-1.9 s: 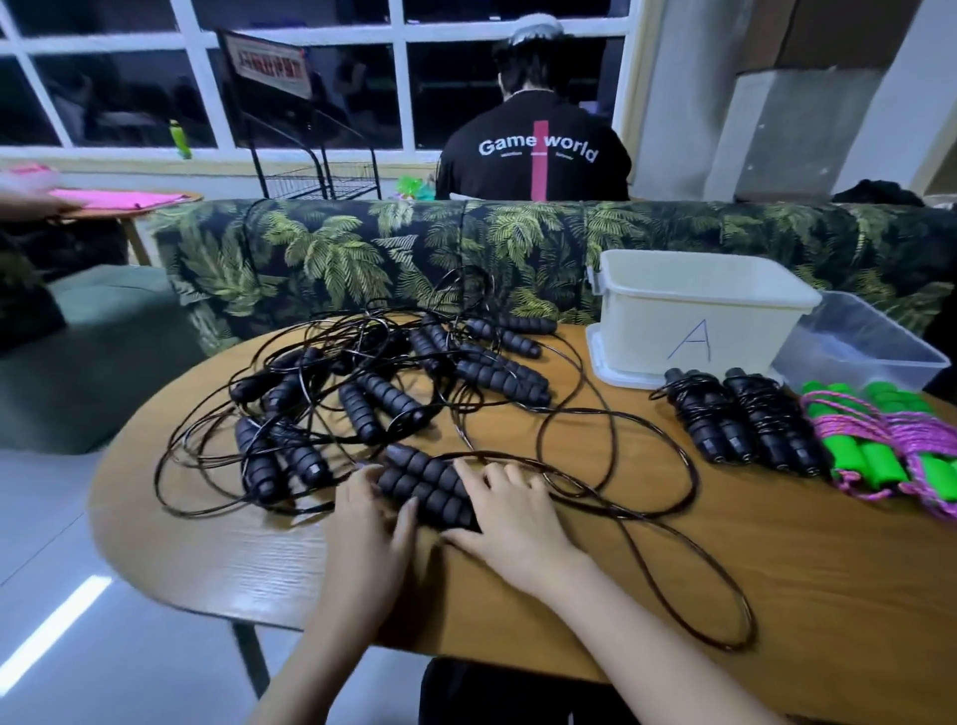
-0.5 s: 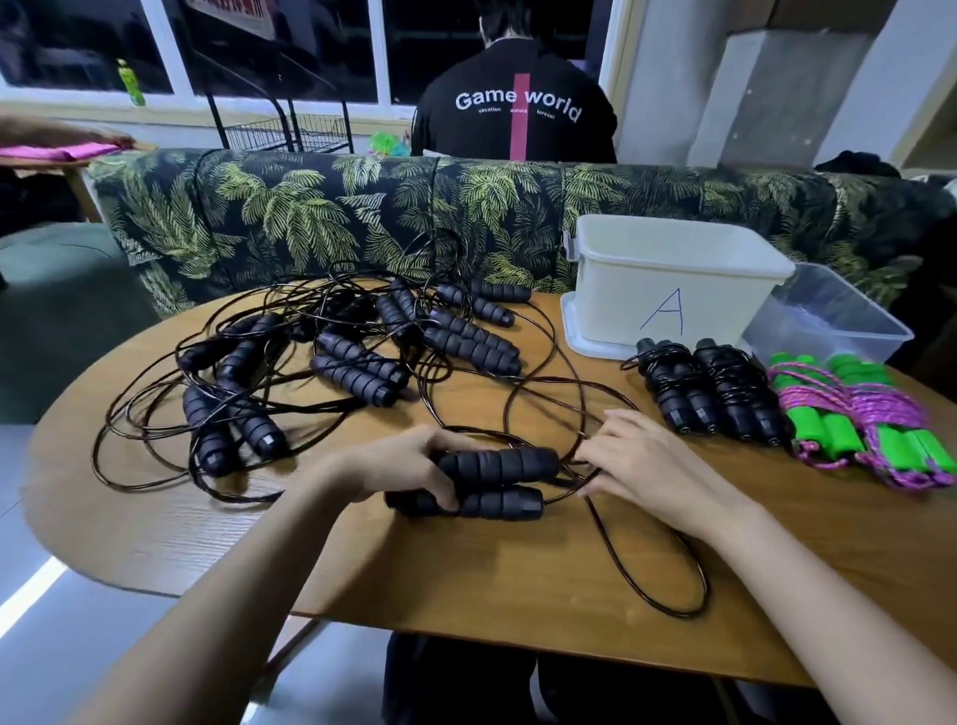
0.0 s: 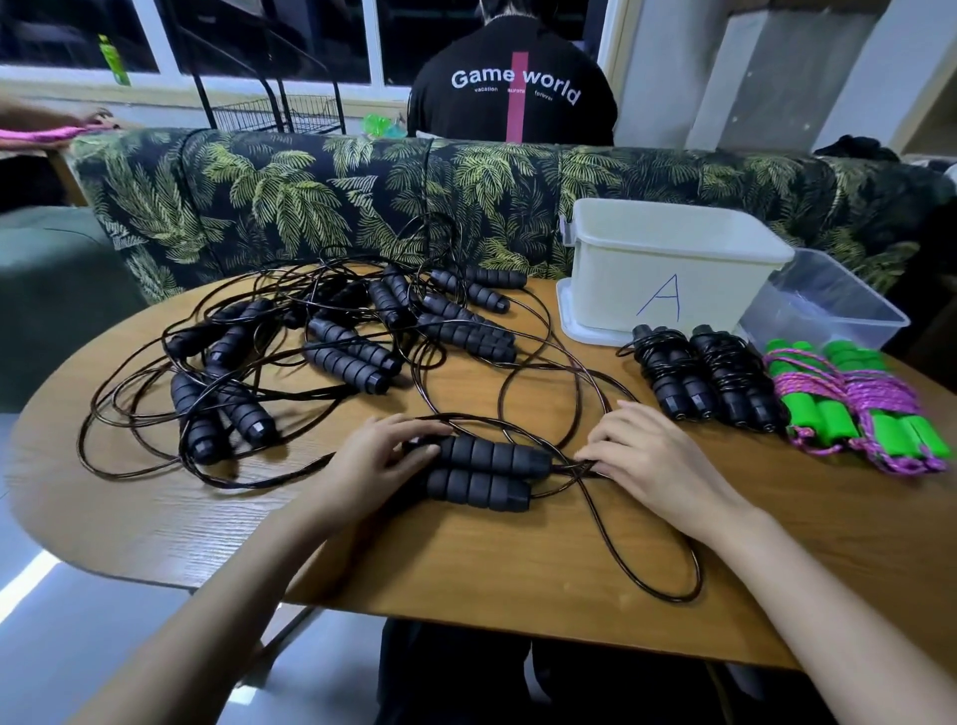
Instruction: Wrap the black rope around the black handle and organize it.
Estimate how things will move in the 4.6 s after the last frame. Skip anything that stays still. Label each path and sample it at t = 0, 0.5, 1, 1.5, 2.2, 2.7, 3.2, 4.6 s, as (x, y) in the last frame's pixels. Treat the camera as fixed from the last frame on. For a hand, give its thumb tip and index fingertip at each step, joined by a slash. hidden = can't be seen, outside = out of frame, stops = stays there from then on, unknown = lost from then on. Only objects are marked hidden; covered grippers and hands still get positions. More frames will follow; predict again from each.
black jump rope with foam handles: (474, 471) (469, 484) (476, 492) (476, 453) (479, 480) (482, 474) (502, 459) (520, 443)
left hand: (438, 448)/(453, 427) (443, 499)/(452, 442) (465, 519)/(475, 458) (472, 482)/(467, 427) (467, 509)/(476, 448) (470, 506)/(475, 451) (492, 486)/(495, 440) (506, 473)/(514, 429)
right hand: (597, 471)/(578, 456) (552, 507)/(574, 511) (585, 494)/(576, 443) (577, 403)/(584, 391) (576, 491)/(583, 471) (631, 462)/(674, 476) (655, 452)/(684, 468) (656, 505)/(702, 513)

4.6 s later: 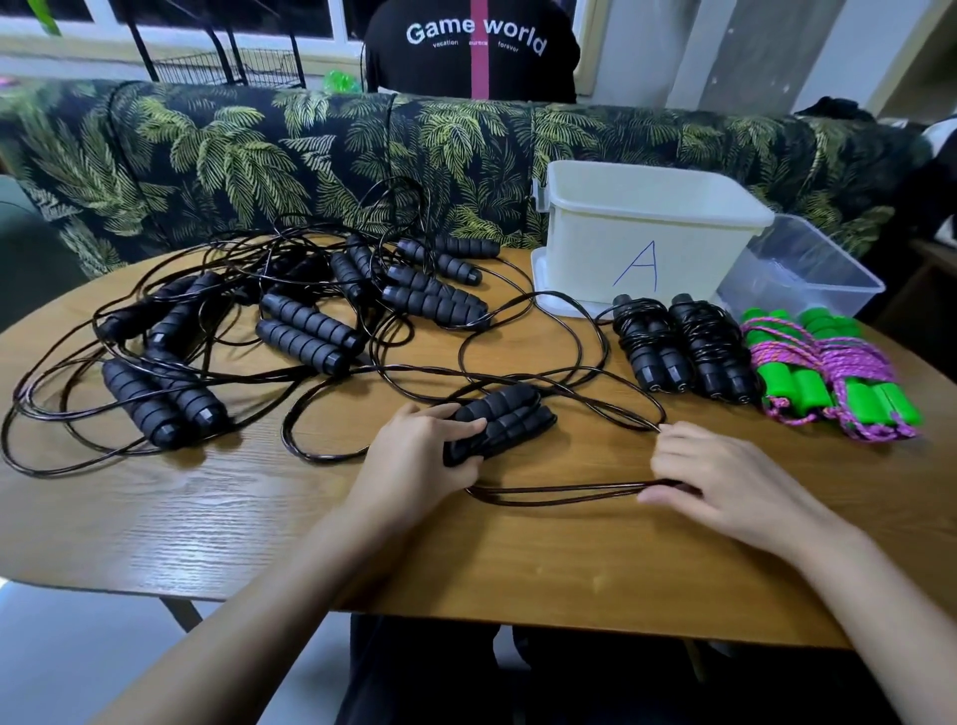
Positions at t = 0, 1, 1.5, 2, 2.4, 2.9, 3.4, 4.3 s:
black jump rope with foam handles: (490, 423) (483, 390) (522, 379) (530, 393) (475, 386) (398, 357) (473, 420) (475, 365)
left hand: (476, 455)/(484, 408) (451, 468)/(426, 341) (508, 428)/(494, 338) (552, 448)/(503, 359) (477, 445)/(450, 339) (404, 407)/(374, 323) (485, 468)/(441, 358) (494, 415)/(439, 329)
right hand: (630, 483)/(678, 490) (489, 432)/(492, 460) (530, 432)/(515, 462) (519, 447)/(511, 460) (592, 466)/(594, 467) (603, 408)/(609, 442) (510, 325)/(524, 357) (509, 470)/(502, 431)

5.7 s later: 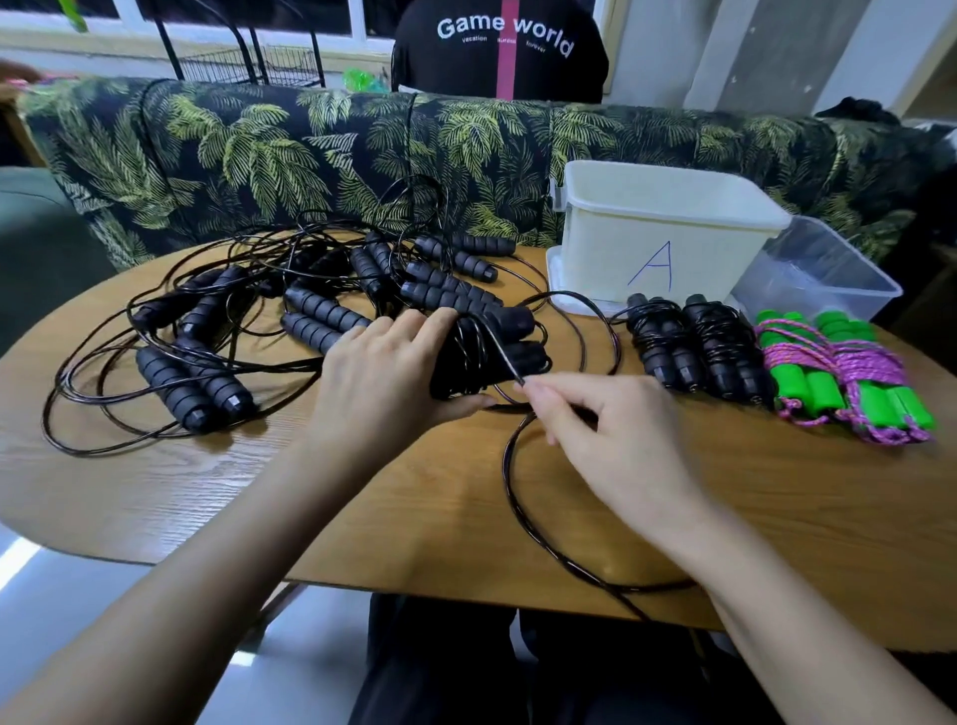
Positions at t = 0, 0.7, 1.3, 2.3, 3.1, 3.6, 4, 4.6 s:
black jump rope with foam handles: (476, 353) (513, 359) (562, 313) (577, 304) (576, 332) (566, 342) stops
left hand: (494, 396)/(441, 315) (530, 399)/(504, 335) (578, 383)/(573, 399) (550, 321)/(560, 297) (564, 357)/(556, 335) (557, 326)/(546, 294) (552, 333)/(543, 305) (550, 342)/(546, 311)
right hand: (531, 378)/(513, 412) (515, 393)/(585, 325) (559, 340)/(574, 288) (589, 304)/(576, 297) (544, 378)/(582, 290) (544, 366)/(584, 293) (534, 380)/(568, 297) (553, 370)/(576, 296)

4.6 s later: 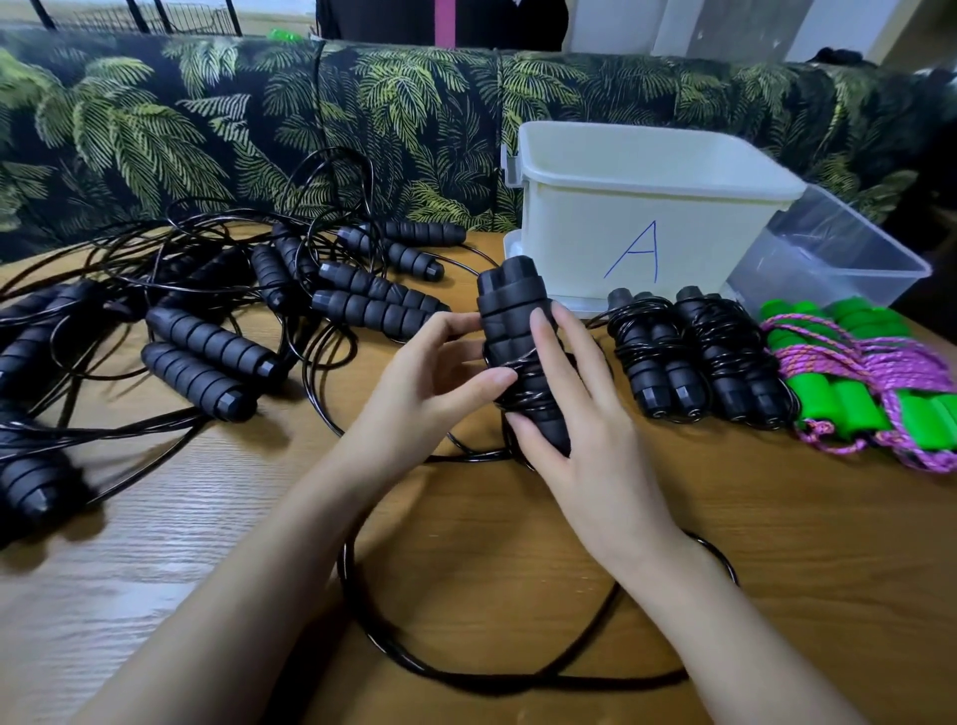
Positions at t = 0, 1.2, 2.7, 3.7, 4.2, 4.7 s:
left hand: (505, 378)/(499, 329) (503, 358)/(475, 318) (505, 355)/(498, 315) (512, 361)/(471, 318) (529, 383)/(500, 315) (515, 369)/(514, 309)
right hand: (513, 412)/(539, 309) (509, 408)/(547, 301) (487, 433)/(526, 308) (530, 414)/(516, 313) (479, 444)/(559, 308) (510, 424)/(541, 311)

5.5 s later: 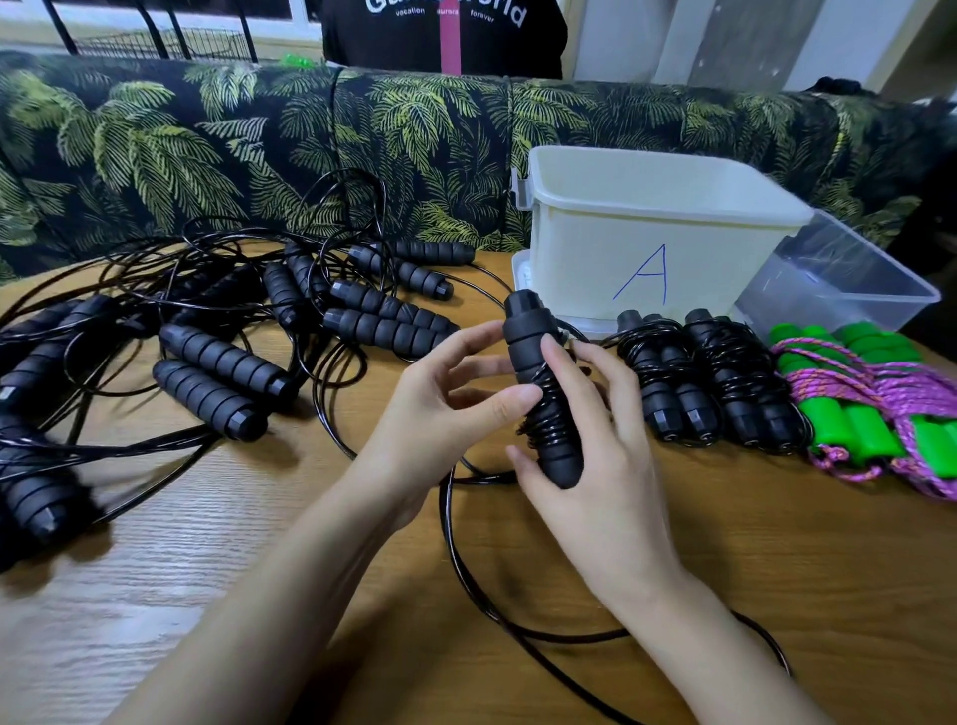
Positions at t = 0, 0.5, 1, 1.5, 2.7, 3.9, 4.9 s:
black jump rope with foam handles: (546, 393) (548, 386) (537, 397) (527, 398) (565, 391) (537, 397) (565, 396)
left hand: (534, 396)/(516, 323) (523, 384)/(499, 316) (518, 366)/(493, 322) (525, 372)/(485, 319) (525, 386)/(517, 315) (500, 376)/(492, 324) (536, 399)/(527, 330)
right hand: (509, 445)/(550, 337) (521, 437)/(564, 330) (519, 432)/(560, 328) (535, 423)/(546, 336) (534, 445)/(574, 327) (513, 442)/(557, 323) (516, 449)/(585, 329)

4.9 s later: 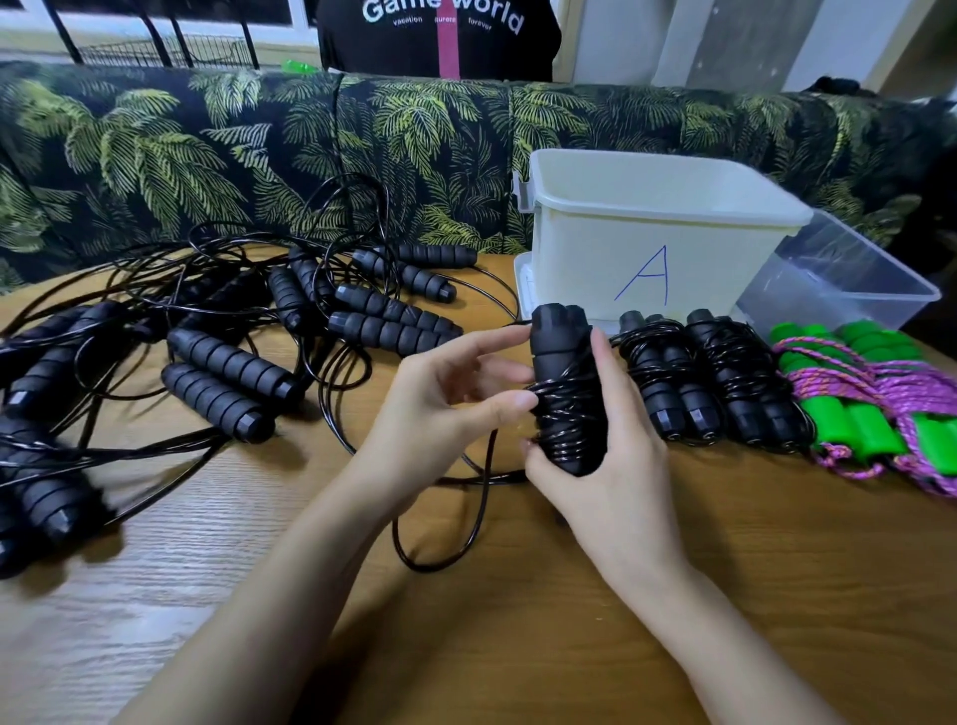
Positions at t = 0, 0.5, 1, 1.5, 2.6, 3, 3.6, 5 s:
black jump rope with foam handles: (568, 396) (543, 409) (544, 405) (531, 409) (548, 396) (533, 400) (558, 387) (559, 404)
left hand: (540, 400)/(531, 332) (525, 389)/(518, 318) (523, 393)/(504, 321) (511, 373)/(483, 322) (513, 389)/(493, 334) (515, 380)/(520, 365) (531, 370)/(510, 338) (525, 380)/(525, 362)
right hand: (520, 449)/(588, 330) (505, 448)/(553, 335) (507, 458)/(539, 341) (518, 440)/(547, 337) (510, 447)/(571, 326) (508, 440)/(548, 341) (533, 434)/(573, 328) (527, 446)/(567, 342)

